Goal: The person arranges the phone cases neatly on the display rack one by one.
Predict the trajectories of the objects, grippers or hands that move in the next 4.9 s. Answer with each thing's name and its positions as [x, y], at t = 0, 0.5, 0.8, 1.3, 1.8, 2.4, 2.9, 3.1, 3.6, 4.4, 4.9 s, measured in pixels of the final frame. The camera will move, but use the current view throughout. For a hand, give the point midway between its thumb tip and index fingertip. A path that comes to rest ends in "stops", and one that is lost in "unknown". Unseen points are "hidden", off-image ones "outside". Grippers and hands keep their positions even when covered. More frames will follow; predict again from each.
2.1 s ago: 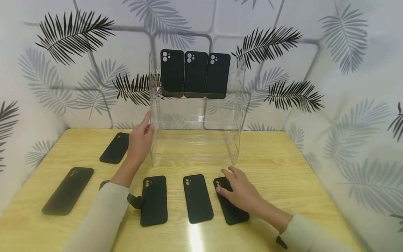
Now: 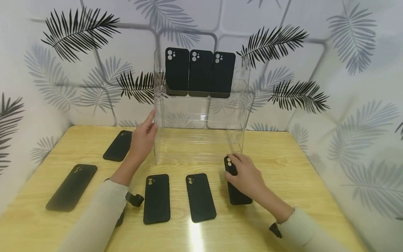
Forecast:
black phone case: [238, 180] [239, 153] [238, 137] [231, 117] [226, 101] [223, 95] [223, 95] [223, 98] stops
right hand: [226, 160] [232, 134] [232, 121] [227, 103] [223, 88] [222, 82] [222, 82] [220, 87] [218, 87] stops

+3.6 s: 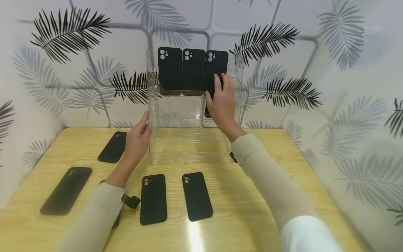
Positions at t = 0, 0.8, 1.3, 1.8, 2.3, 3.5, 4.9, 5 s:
right hand: [212, 86] [209, 87] [209, 85] [211, 87] [206, 112] [185, 172] [184, 177] [185, 176]

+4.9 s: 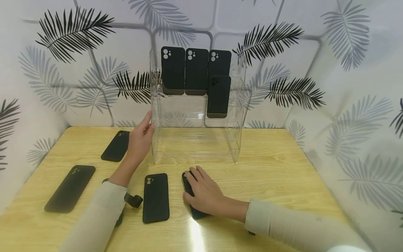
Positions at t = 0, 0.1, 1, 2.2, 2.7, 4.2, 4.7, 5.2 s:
black phone case: [198, 195] [198, 194] [199, 162] [203, 120] [203, 100] [197, 93] stops
right hand: [187, 177] [187, 175] [191, 147] [196, 107] [197, 89] [190, 80] stops

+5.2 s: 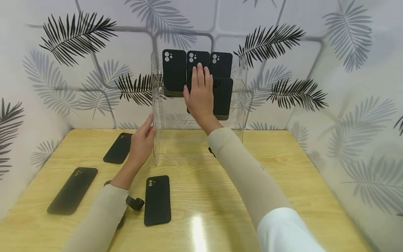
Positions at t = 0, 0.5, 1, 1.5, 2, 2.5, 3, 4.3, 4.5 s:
right hand: [192, 80] [190, 82] [191, 85] [191, 86] [192, 87] [192, 87] [191, 108] [154, 180] [154, 183]

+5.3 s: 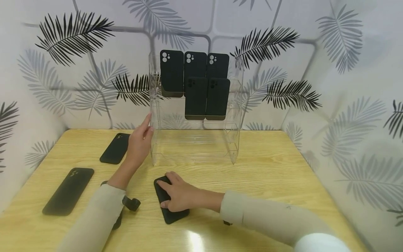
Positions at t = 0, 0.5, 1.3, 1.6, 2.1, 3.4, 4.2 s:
black phone case: [171, 200] [174, 200] [176, 201] [177, 198] [180, 176] [179, 123] [173, 94]
right hand: [163, 187] [163, 188] [164, 187] [166, 183] [170, 161] [173, 110] [170, 81]

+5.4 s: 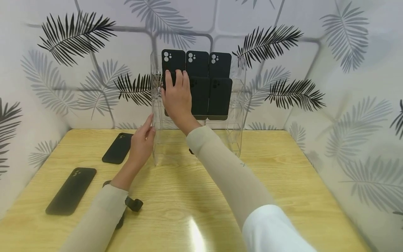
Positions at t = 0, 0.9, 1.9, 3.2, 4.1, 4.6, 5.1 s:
left hand: [159, 121] [159, 121] [158, 120] [157, 121] [134, 173] [137, 183] [142, 186]
right hand: [169, 83] [169, 87] [204, 99] [240, 114] stops

